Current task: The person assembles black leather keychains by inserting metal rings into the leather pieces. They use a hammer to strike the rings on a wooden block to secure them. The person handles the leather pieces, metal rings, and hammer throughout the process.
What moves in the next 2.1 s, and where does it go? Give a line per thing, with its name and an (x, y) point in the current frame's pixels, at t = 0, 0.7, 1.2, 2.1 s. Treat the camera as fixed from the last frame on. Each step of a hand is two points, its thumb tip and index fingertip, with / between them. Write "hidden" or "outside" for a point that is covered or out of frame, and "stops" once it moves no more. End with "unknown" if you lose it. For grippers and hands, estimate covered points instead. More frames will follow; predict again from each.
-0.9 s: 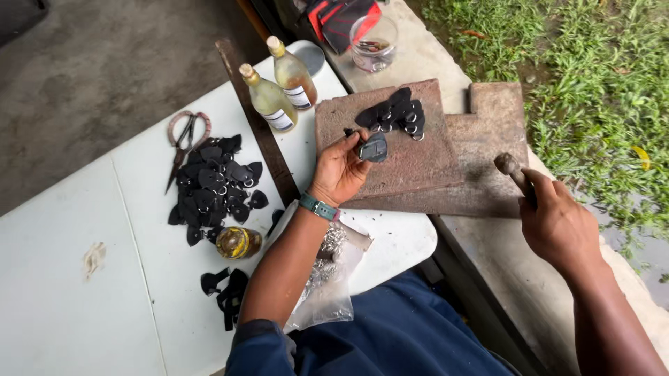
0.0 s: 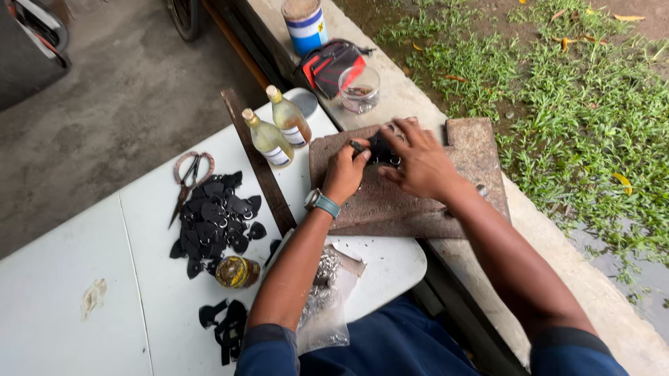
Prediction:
dark metal punch: (358, 147) (324, 138) (345, 176) (378, 169)
black leather keychain: (380, 148) (357, 148) stops
black leather keychain: hidden (348, 183) (370, 183) (396, 188)
left hand: (367, 152)/(365, 144) (337, 143)/(339, 144) (367, 187)/(367, 181) (390, 179)/(388, 176)
right hand: (381, 171)/(386, 127) (365, 158)/(365, 129) (374, 195)/(374, 176) (401, 211)/(398, 198)

